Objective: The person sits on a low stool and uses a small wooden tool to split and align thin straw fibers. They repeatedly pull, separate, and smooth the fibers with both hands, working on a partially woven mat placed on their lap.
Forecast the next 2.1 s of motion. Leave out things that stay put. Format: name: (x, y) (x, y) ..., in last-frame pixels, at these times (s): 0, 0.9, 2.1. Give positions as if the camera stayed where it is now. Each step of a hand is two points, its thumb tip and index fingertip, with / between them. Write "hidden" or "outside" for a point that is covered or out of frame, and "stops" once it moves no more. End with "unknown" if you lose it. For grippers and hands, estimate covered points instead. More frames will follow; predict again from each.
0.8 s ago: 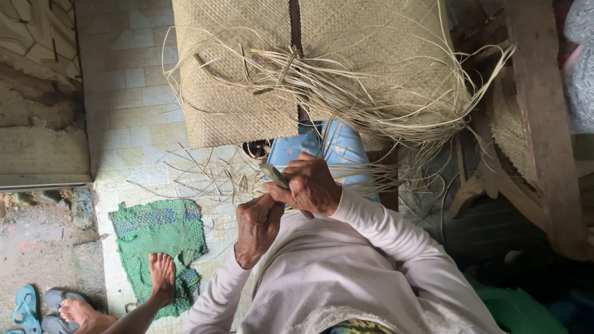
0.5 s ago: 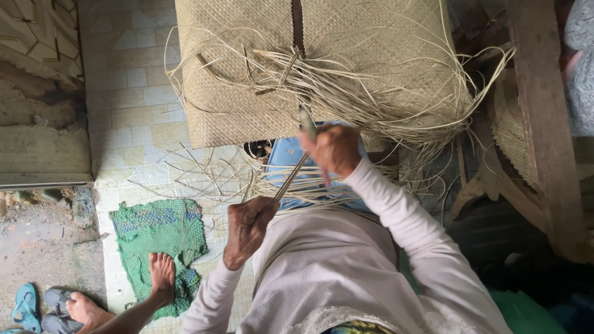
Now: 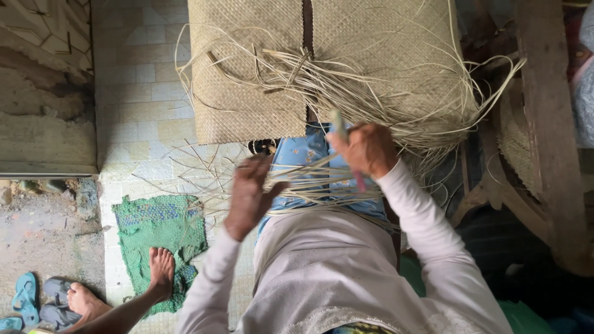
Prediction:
small wooden tool: (346, 145) (351, 163) (350, 167)
left hand: (287, 183)/(275, 160) (316, 172)/(317, 174) (317, 171)/(318, 181)
right hand: (327, 133)/(350, 150) (325, 162)/(325, 167) (324, 167)/(327, 179)

